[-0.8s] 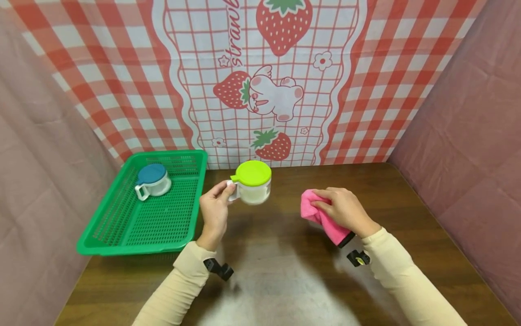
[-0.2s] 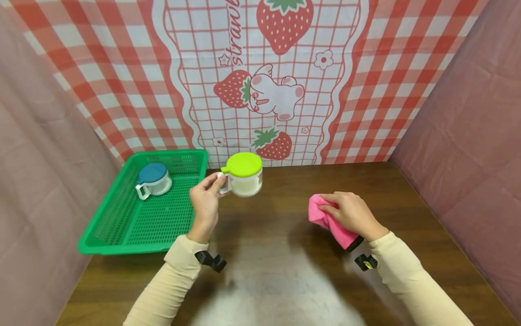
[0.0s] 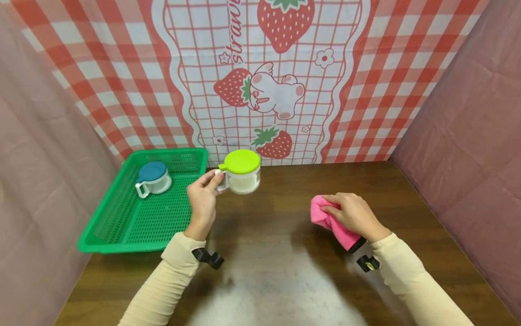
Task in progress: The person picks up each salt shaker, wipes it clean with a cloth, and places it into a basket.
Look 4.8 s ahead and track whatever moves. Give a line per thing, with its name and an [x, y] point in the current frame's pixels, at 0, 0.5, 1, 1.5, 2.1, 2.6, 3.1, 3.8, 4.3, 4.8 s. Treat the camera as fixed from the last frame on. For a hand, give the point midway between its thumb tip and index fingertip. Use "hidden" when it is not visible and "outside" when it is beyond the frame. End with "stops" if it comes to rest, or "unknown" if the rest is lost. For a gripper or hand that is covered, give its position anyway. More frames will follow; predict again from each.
clear salt shaker with lime green lid: [242, 172] [231, 167] [214, 158] [199, 153] [183, 153] [173, 154] [172, 158] [176, 158] [177, 159] [182, 162]
pink cloth with black trim: [335, 223] [337, 226] [343, 230] [347, 233] [349, 236] [349, 239] [346, 241] [345, 239] stops
left hand: [227, 170] [217, 166] [200, 158] [186, 152] [171, 153] [161, 154] [160, 157] [166, 156] [166, 157] [172, 159]
right hand: [325, 203] [329, 206] [336, 210] [339, 214] [342, 217] [342, 223] [338, 225] [338, 226] [341, 229] [336, 226]

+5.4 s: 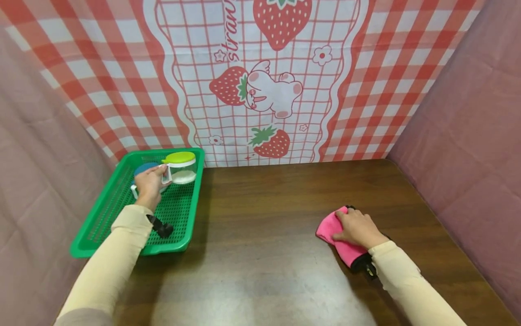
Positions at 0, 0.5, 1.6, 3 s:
left hand: [172, 164] [176, 168] [176, 174] [175, 184]

